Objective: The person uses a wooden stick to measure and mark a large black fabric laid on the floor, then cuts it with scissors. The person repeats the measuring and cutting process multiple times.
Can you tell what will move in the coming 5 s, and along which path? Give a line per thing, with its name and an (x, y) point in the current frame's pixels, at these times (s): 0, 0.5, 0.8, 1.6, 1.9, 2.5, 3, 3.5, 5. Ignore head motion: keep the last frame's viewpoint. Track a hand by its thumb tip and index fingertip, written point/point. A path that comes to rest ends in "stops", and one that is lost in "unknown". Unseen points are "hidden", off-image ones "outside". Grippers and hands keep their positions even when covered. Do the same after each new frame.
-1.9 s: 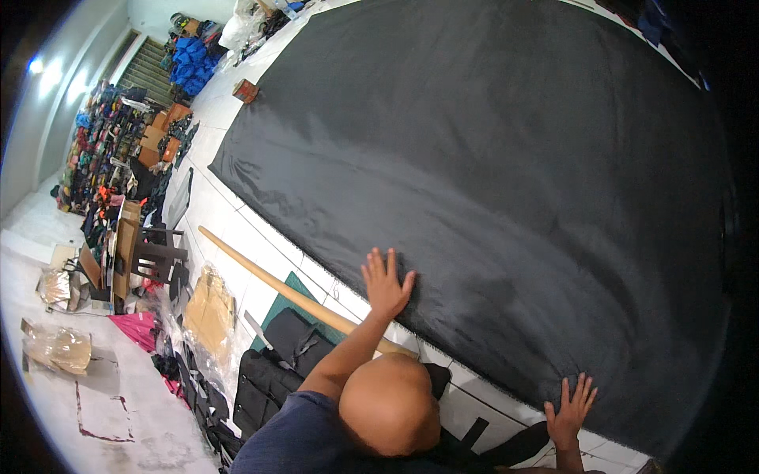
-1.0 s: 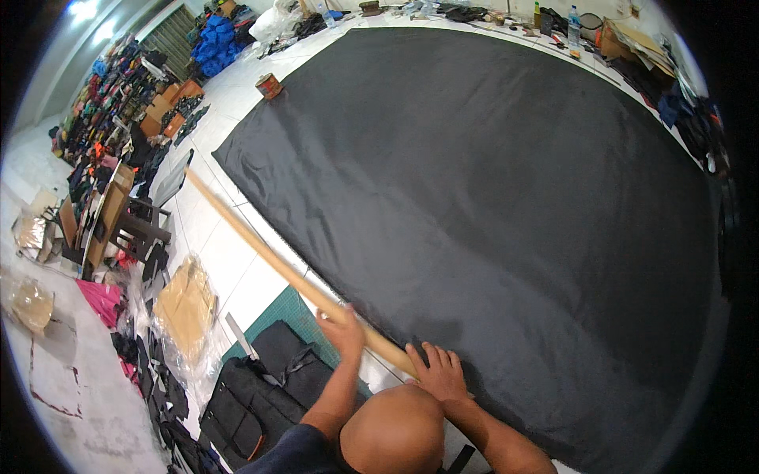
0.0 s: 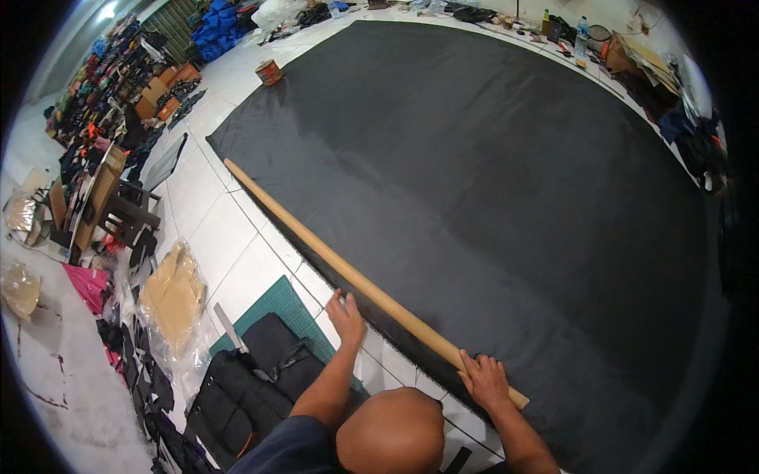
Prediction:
long wooden stick: (365, 287) (415, 234) (457, 220) (618, 253) (660, 284) (519, 157) (431, 128) (428, 93) (616, 229)
left hand: (350, 296)/(339, 290) (386, 269)/(363, 252) (394, 276)/(371, 256) (407, 312)/(385, 288) unknown
right hand: (464, 374)/(466, 351) (484, 341)/(494, 319) (504, 341)/(519, 320) (575, 403)/(593, 396) (594, 418)/(609, 415) (545, 306)/(559, 288) (487, 180)/(490, 163) (498, 158)/(496, 139) (566, 384)/(584, 373)

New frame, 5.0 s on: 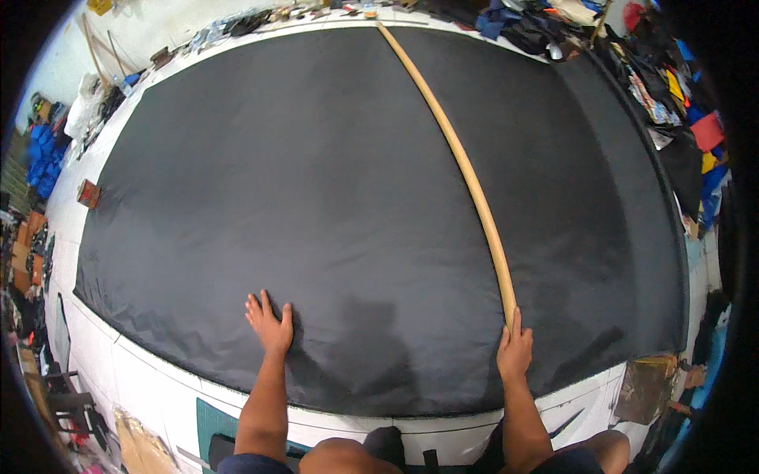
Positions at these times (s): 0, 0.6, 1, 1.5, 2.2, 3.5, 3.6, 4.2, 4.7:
long wooden stick: (467, 172) (530, 196) (252, 254) (202, 379) (183, 394) stops
black-handled scissors: hidden hidden hidden hidden (558, 438) (553, 435) (558, 427) (539, 423) (536, 424)
left hand: (286, 307)/(258, 293) (312, 376)/(276, 369) (315, 375)/(279, 369) (281, 398)/(279, 395) (257, 350)/(246, 336) (505, 402)/(509, 391) (506, 402)/(510, 391) (509, 404)/(519, 390) (510, 407)/(523, 391)
right hand: (506, 331)/(519, 310) (518, 337)/(533, 318) (389, 355)/(381, 333) (314, 424)/(296, 409) (562, 370)/(565, 353) outside outside outside outside

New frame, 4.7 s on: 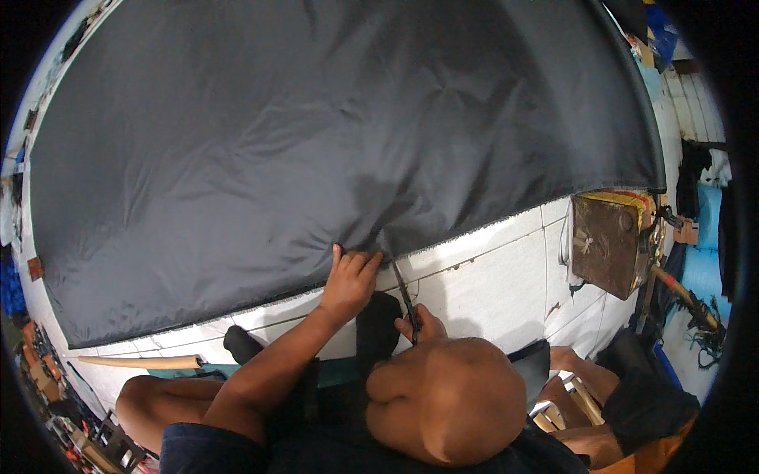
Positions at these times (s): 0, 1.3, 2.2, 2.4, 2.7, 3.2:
black-handled scissors: (407, 301) (397, 270) (380, 221) (379, 218) (368, 177) (366, 171)
left hand: (370, 278)/(379, 255) (371, 284)/(382, 257) (372, 290)/(378, 261) (371, 290)/(377, 260) (372, 291)/(381, 257) (386, 291)/(389, 252)
right hand: (422, 405)/(418, 394) (406, 347)/(419, 343) (375, 251)/(393, 264) (372, 249)/(392, 264) (357, 210)/(378, 224) (357, 196)/(367, 214)

